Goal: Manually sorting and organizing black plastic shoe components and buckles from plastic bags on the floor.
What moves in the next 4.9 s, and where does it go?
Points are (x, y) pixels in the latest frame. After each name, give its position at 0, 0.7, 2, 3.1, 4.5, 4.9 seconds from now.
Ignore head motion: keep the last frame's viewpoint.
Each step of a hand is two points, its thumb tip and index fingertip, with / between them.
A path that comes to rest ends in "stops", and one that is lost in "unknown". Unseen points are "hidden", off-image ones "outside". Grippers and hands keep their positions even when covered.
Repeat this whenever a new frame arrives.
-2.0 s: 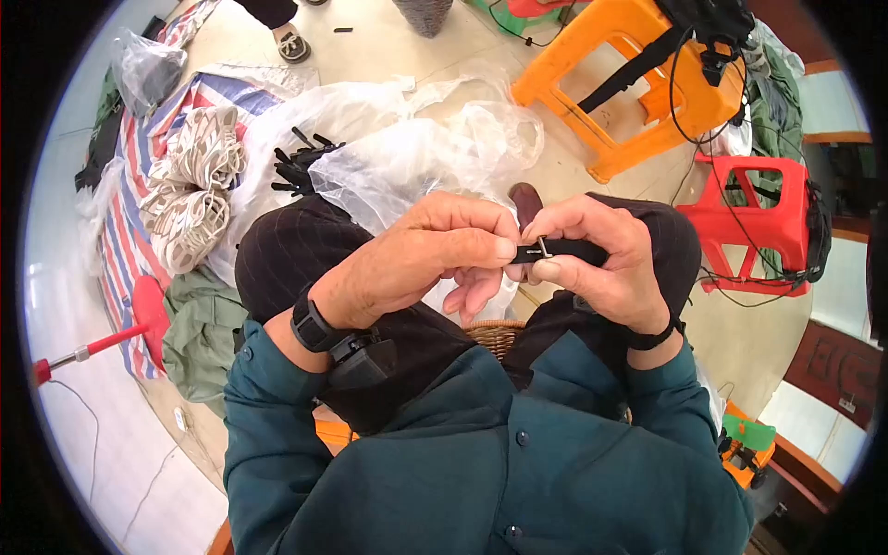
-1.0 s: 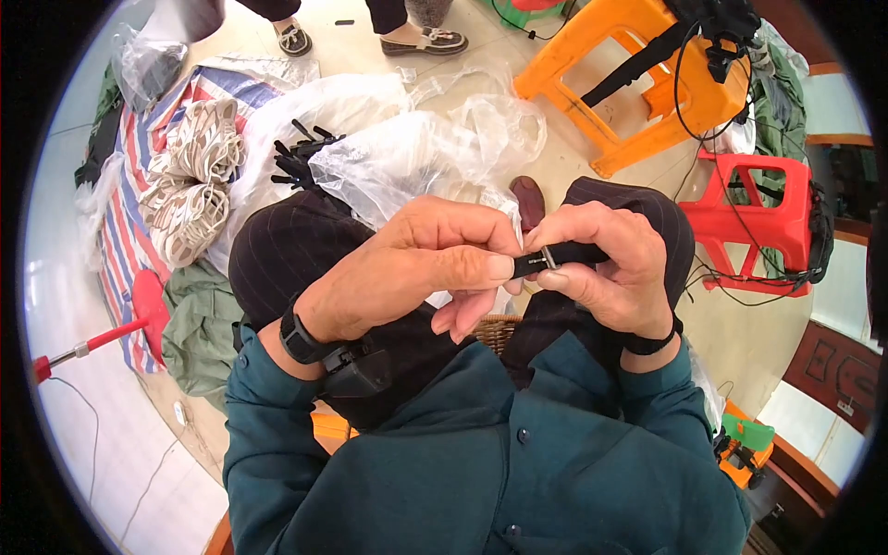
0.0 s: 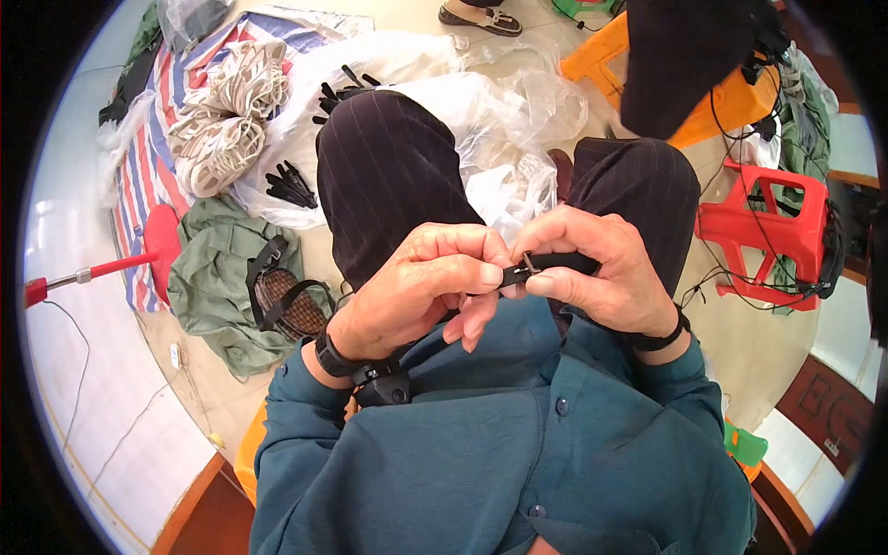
black strap with metal buckle: (536, 268) (537, 267) (545, 270) (542, 284) (518, 277) (520, 247)
left hand: (491, 268)/(501, 279) (505, 262)/(512, 291) (502, 256)/(504, 288) (509, 269)/(509, 305) (507, 268)/(503, 288) (513, 256)/(505, 274)
right hand: (533, 287)/(523, 253) (530, 290)/(533, 251) (540, 288)/(541, 254) (536, 298)/(536, 266) (528, 276)/(525, 263) (528, 257)/(529, 241)

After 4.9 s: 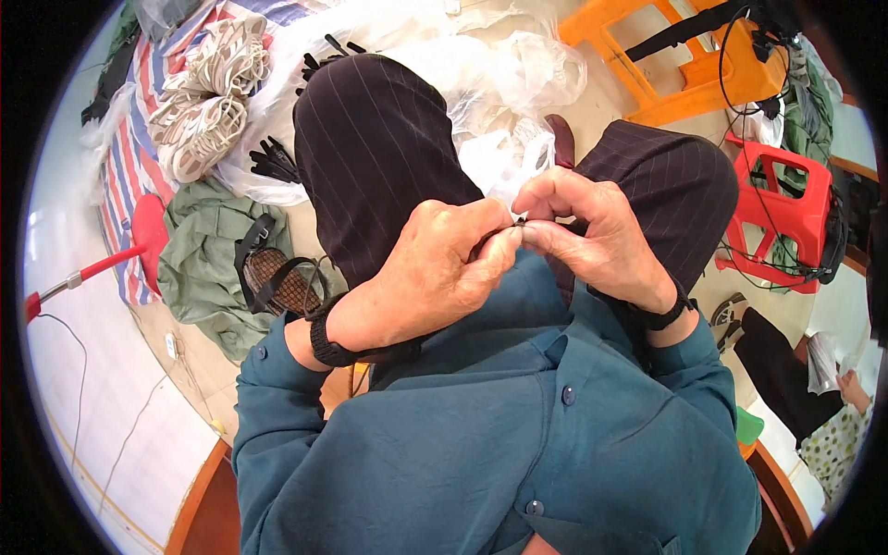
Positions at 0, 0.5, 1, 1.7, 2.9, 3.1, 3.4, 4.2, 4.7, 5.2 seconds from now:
black strap with metal buckle: (520, 221) (542, 178) (605, 193) (524, 145) (593, 198) (590, 163) (430, 36) (438, 15) (424, 19) (415, 16)
small white plastic bag of buckles: (505, 164) (505, 164) (505, 164) (505, 164) (505, 164) (505, 164) (505, 164) (510, 197) (668, 155) (816, 185)
left hand: (513, 231)/(504, 250) (509, 175)/(508, 208) (564, 234)/(565, 222) (496, 151)/(515, 165) (570, 221)/(581, 216) (558, 184)/(561, 179) (424, 46)/(451, 47) (423, 16)/(446, 22) (414, 18)/(432, 20) (409, 21)/(419, 22)
right hand: (530, 231)/(530, 214) (576, 194)/(606, 142) (623, 183)/(602, 179) (675, 130)/(654, 124) (633, 216)/(620, 216) (657, 197)/(630, 184) (532, 124)/(528, 110) (492, 188)/(489, 187) (695, 133)/(679, 126) (844, 208)/(852, 187)

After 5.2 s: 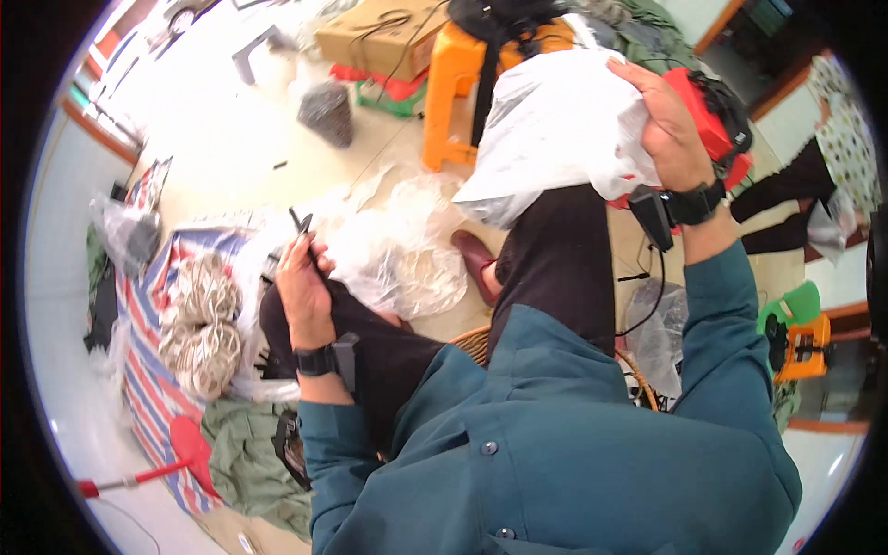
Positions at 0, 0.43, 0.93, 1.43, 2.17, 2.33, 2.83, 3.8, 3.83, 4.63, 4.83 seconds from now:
black strap with metal buckle: (304, 233) (281, 233) (252, 233) (264, 190) (300, 151) (310, 145) (305, 146) (311, 144) (310, 144) (310, 154) (301, 163)
small white plastic bag of buckles: (558, 132) (617, 146) (525, 195) (575, 207) (541, 224) (563, 246) (552, 246) stops
left hand: (302, 238)/(309, 235) (277, 240)/(284, 240) (248, 238)/(254, 238) (259, 193)/(272, 189) (296, 151)/(305, 152) (307, 146)/(315, 147) (302, 145)/(309, 147) (311, 140)/(312, 146) (310, 140)/(311, 146) (303, 153)/(305, 154) (299, 159)/(305, 162)
right hand: (619, 103)/(608, 79) (659, 96)/(650, 97) (575, 184)/(577, 189) (567, 181)/(564, 190) (549, 188)/(541, 196) (593, 227)/(585, 223) (600, 419)/(601, 421) (600, 396)/(597, 395) (597, 395)/(594, 394) (590, 401)/(599, 392) (590, 418)/(592, 414)

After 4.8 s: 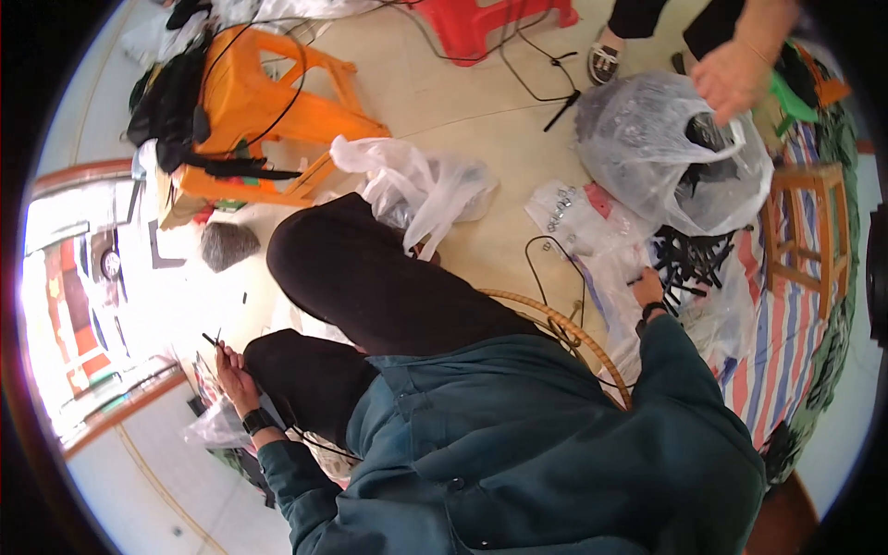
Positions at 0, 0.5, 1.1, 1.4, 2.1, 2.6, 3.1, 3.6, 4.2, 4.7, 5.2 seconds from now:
black strap with metal buckle: (219, 345) (221, 367) (228, 400) (221, 377) (220, 349) (220, 348) (219, 343) (221, 330) stops
small white plastic bag of buckles: (420, 191) (420, 191) (399, 179) (402, 133) (498, 102) (488, 111) (500, 140) (512, 120) (402, 105) (199, 77) (448, 132)
left hand: (216, 348)/(221, 341) (220, 374)/(226, 365) (228, 407)/(232, 400) (223, 385)/(227, 377) (221, 359)/(226, 348) (223, 356)/(226, 345) (220, 351)/(224, 341) (219, 339)/(225, 327) stops
right hand: (639, 280)/(640, 272) (606, 253)/(609, 244) (425, 151)/(426, 146) (449, 108)/(445, 106) (538, 80)/(535, 78) (547, 89)/(534, 86) (531, 108)/(519, 103) (537, 87)/(524, 79) (397, 34)/(376, 30) outside (429, 73)/(414, 71)

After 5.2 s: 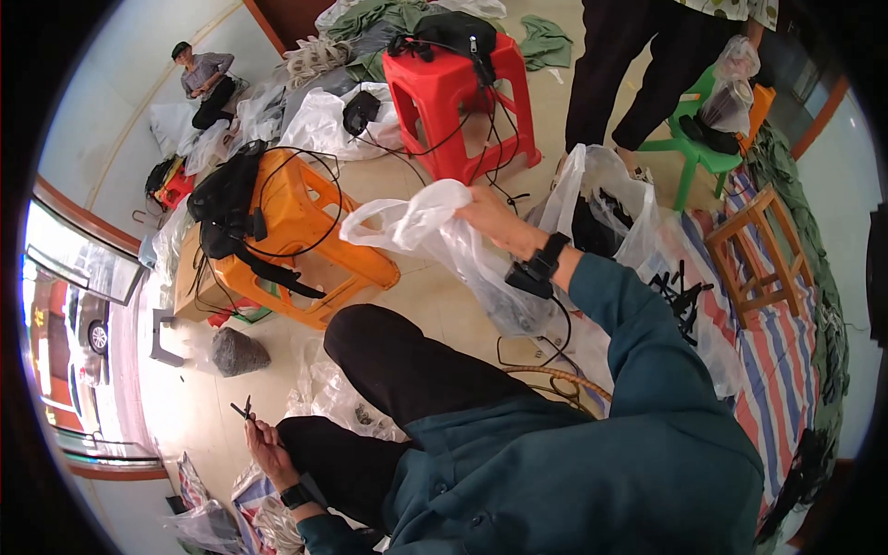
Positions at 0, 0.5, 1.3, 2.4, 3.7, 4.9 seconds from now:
black strap with metal buckle: (248, 416) (245, 415) (254, 393) (236, 392) (236, 385) (232, 410)
small white plastic bag of buckles: (465, 253) (501, 266) (525, 278) stops
bunch of black straps: (677, 302) (677, 302) (677, 302) (669, 280) (656, 316) (647, 338)
left hand: (244, 422)/(251, 414) (242, 420)/(249, 413) (247, 397)/(254, 395) (234, 385)/(239, 390) (235, 382)/(242, 389) (223, 409)/(230, 416)
right hand: (449, 213)/(437, 211) (515, 253)/(505, 249) (645, 358)/(644, 360) (634, 344)/(646, 343) (653, 322)/(662, 318) (643, 326)/(645, 321)

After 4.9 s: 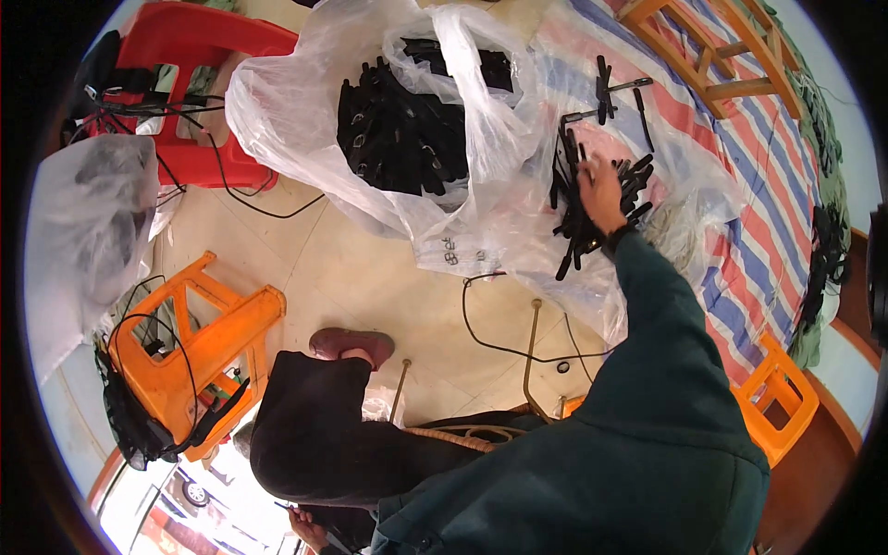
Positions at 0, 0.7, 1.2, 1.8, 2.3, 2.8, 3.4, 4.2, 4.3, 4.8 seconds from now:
bunch of black straps: (594, 201) (587, 201) (587, 201) (587, 201) (587, 201) (587, 201) (582, 176) (578, 168) stops
single long black strap: (644, 119) (644, 119) (644, 119) (637, 121) (622, 109) (627, 216) hidden hidden hidden hidden
few crossed black straps: (605, 94) (599, 101) (611, 180) hidden hidden hidden hidden hidden hidden hidden
right hand: (581, 171)/(581, 162) (588, 130)/(600, 106) (620, 156)/(630, 144) (625, 155)/(639, 151) (621, 151)/(633, 140) (604, 221)/(607, 223) (570, 161)/(603, 160) (553, 165)/(598, 149) (550, 163)/(595, 146) (556, 169)/(596, 150)

